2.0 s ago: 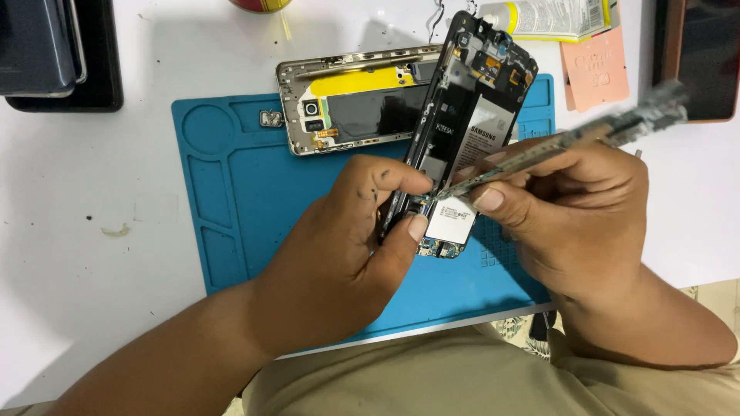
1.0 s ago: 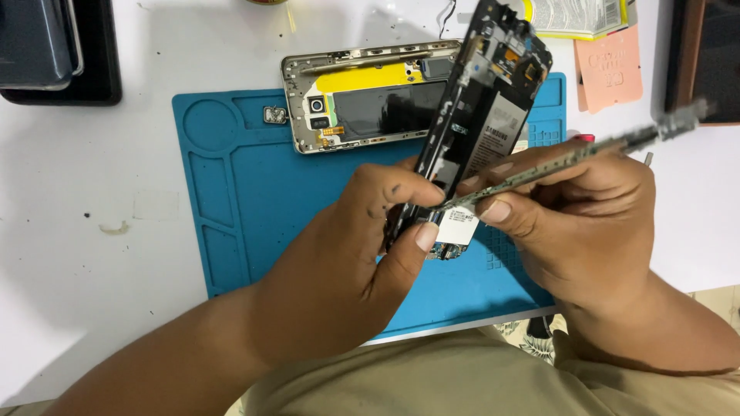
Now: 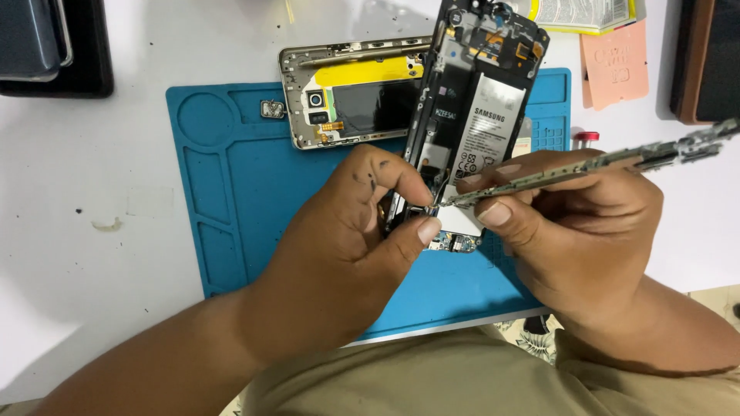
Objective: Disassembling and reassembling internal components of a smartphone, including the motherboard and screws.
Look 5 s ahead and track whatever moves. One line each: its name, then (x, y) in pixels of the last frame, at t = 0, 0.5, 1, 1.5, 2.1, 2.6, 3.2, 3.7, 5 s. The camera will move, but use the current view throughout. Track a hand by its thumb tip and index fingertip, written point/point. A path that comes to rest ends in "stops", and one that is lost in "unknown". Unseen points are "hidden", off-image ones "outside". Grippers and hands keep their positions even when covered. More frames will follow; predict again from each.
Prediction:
black phone chassis with Samsung battery: (472, 121) (469, 121) (471, 121) (471, 123) (475, 117) (470, 113) (477, 113) (482, 106) (494, 110)
blue phone motherboard: (584, 168) (575, 171) (576, 167) (578, 218) (571, 327) (534, 348) (554, 354) (570, 337) (516, 355)
left hand: (430, 225)/(420, 207) (430, 229)/(426, 200) (435, 237)/(430, 198) (434, 243)/(434, 207) (429, 244)/(436, 203) (422, 246)/(426, 217) (433, 253)/(429, 223) (432, 251)/(431, 223) (423, 237)/(424, 203)
right hand: (481, 208)/(497, 193) (475, 209)/(496, 209) (477, 209)/(498, 206) (478, 228)/(495, 206) (482, 277)/(491, 248) (497, 283)/(494, 264) (507, 287)/(506, 268) (488, 274)/(509, 262) (488, 287)/(485, 271)

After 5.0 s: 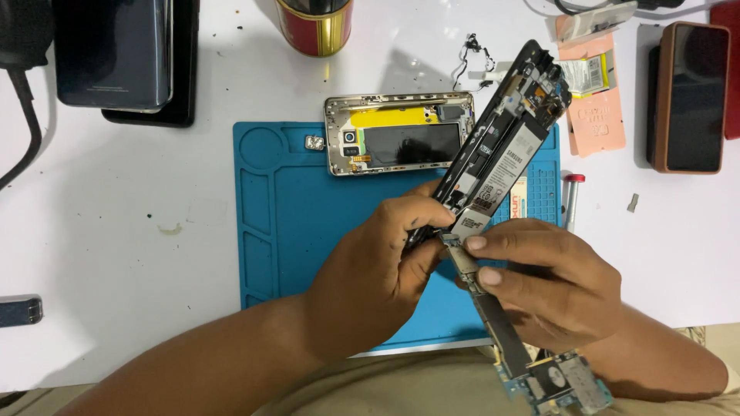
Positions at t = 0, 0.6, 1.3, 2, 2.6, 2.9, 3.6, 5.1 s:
black phone chassis with Samsung battery: (495, 150) (501, 146) (495, 148) (481, 177) (481, 173) (486, 170) (476, 166) (481, 158)
blue phone motherboard: (515, 347) (524, 340) (540, 326) (565, 272) (568, 234) (569, 234) (574, 225) (517, 365)
left hand: (437, 249)/(439, 220) (440, 245)/(449, 196) (435, 247)/(446, 222) (416, 232)/(444, 209) (433, 246)/(451, 210) (434, 247)/(454, 207) (440, 243)/(441, 233) (432, 261)/(451, 244)
right hand: (491, 292)/(489, 274) (503, 307)/(500, 265) (493, 285)/(493, 261) (481, 254)/(499, 245) (488, 239)/(500, 234) (486, 235)/(501, 243) (497, 243)/(505, 230) (488, 303)/(486, 285)

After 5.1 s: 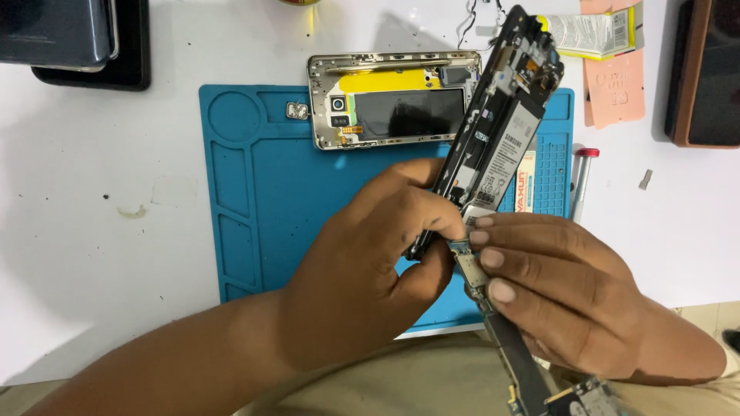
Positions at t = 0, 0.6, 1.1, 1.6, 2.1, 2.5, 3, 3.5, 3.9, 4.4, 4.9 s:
black phone chassis with Samsung battery: (494, 129) (504, 131) (508, 132) (512, 135) (520, 145) (510, 144) (513, 139) (540, 138) (545, 141) (545, 144) (556, 149)
blue phone motherboard: (526, 370) (543, 365) (604, 327) (608, 306) (606, 296) (605, 284) (587, 328) (558, 354) (580, 362) (583, 360) (572, 365)
left hand: (431, 249)/(454, 233) (438, 248)/(461, 234) (449, 250)/(461, 246) (453, 255)/(459, 244) (454, 242)/(459, 238) (462, 240)/(454, 228) (455, 247)/(453, 226) (445, 259)/(461, 243) (453, 266)/(461, 247) (451, 269)/(463, 248) (456, 278)/(469, 263)
right hand: (494, 297)/(494, 279) (514, 311)/(508, 280) (499, 271)/(522, 259) (505, 269)/(517, 249) (499, 261)/(514, 243) (505, 249)/(522, 236) (497, 276)/(517, 255) (523, 306)/(525, 288) (512, 324)/(531, 285) (510, 302)/(534, 290) (523, 340)/(541, 308)

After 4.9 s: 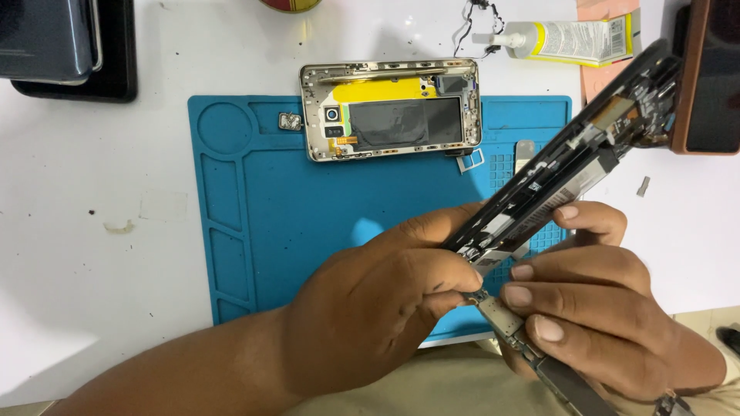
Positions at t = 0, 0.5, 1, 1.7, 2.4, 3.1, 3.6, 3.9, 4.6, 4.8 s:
black phone chassis with Samsung battery: (557, 166) (558, 172) (568, 177) (567, 179) (576, 181) (573, 180) (565, 177) (558, 175) (530, 163) (523, 159)
blue phone motherboard: (575, 387) (582, 389) (577, 395) (587, 394) (553, 402) (572, 399) (594, 392) (596, 384) (599, 329) (607, 303)
left hand: (455, 298)/(468, 282) (451, 289)/(467, 281) (454, 307)/(470, 291) (447, 293)/(470, 297) (446, 309)/(474, 294) (446, 314)/(475, 292) (448, 294)/(469, 294) (443, 281)/(459, 293) (435, 257)/(443, 264) (448, 254)/(433, 258)
right hand: (524, 359)/(542, 327) (517, 348)/(538, 321) (526, 334)/(538, 330) (527, 359)/(543, 332) (542, 346)/(535, 350) (553, 339)/(537, 340) (533, 350)/(537, 323) (512, 318)/(526, 311) (491, 288)/(509, 248) (489, 250)/(454, 213)

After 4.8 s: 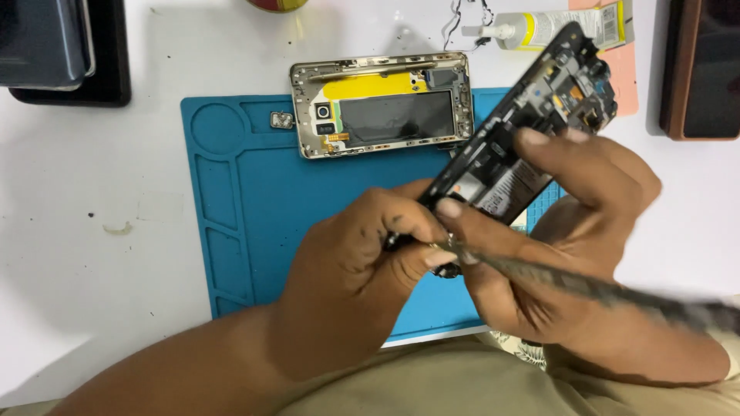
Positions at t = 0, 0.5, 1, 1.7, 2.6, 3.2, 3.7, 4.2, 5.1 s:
black phone chassis with Samsung battery: (509, 148) (509, 142) (482, 171) (485, 185) (476, 184) (456, 205) (370, 137) (345, 140) (359, 151)
blue phone motherboard: (595, 290) (577, 172) (531, 115) (551, 126) (514, 123) (467, 158) (325, 101) (295, 97) (307, 106)
silver screwdriver with red cap: (583, 159) (583, 159) (583, 159) (583, 159) (583, 159) (583, 159) (583, 159) (583, 159) (432, 327)
left hand: (437, 246)/(423, 250) (431, 226)/(413, 220) (422, 218)/(405, 209) (435, 227)/(423, 212) (419, 219)/(410, 170) (419, 180)/(463, 173) (286, 124)/(328, 98) (273, 128)/(309, 113) (305, 138)/(340, 90)
right hand: (478, 240)/(443, 205) (486, 234)/(462, 216) (498, 255)/(474, 223) (624, 152)/(621, 118) (573, 131)/(600, 95) (529, 148)/(526, 100) (503, 200)/(501, 173) (572, 170)/(592, 192) (431, 346)/(460, 350)

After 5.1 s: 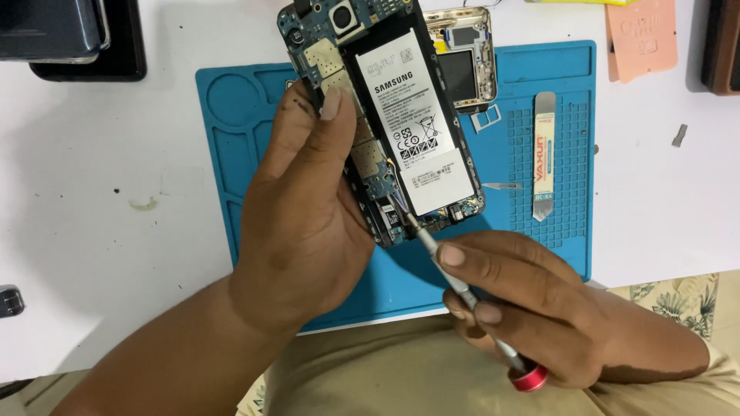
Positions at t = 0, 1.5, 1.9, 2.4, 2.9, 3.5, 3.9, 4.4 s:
black phone chassis with Samsung battery: (387, 116) (387, 120) (389, 119) (381, 120) (389, 119) (400, 123) (441, 163) (452, 181)
blue phone motherboard: (333, 69) (331, 80) (329, 81) (325, 84) (347, 80) (365, 83) (410, 111) (421, 124)
silver screwdriver with red cap: (465, 294) (452, 266) (456, 264) (455, 258) (536, 231) (582, 245) (694, 94) (638, 176)
left hand: (333, 101)/(365, 52) (355, 116)/(374, 65) (355, 116)/(369, 57) (373, 126)/(365, 67) (370, 133)/(371, 65) (387, 138)/(386, 69) (412, 143)/(417, 158) (412, 143)/(393, 53)
right hand: (461, 315)/(493, 318) (442, 284)/(496, 303) (450, 292)/(527, 321) (459, 294)/(523, 316) (548, 239)/(584, 223) (609, 243)/(619, 224) outside (614, 207)/(641, 190)

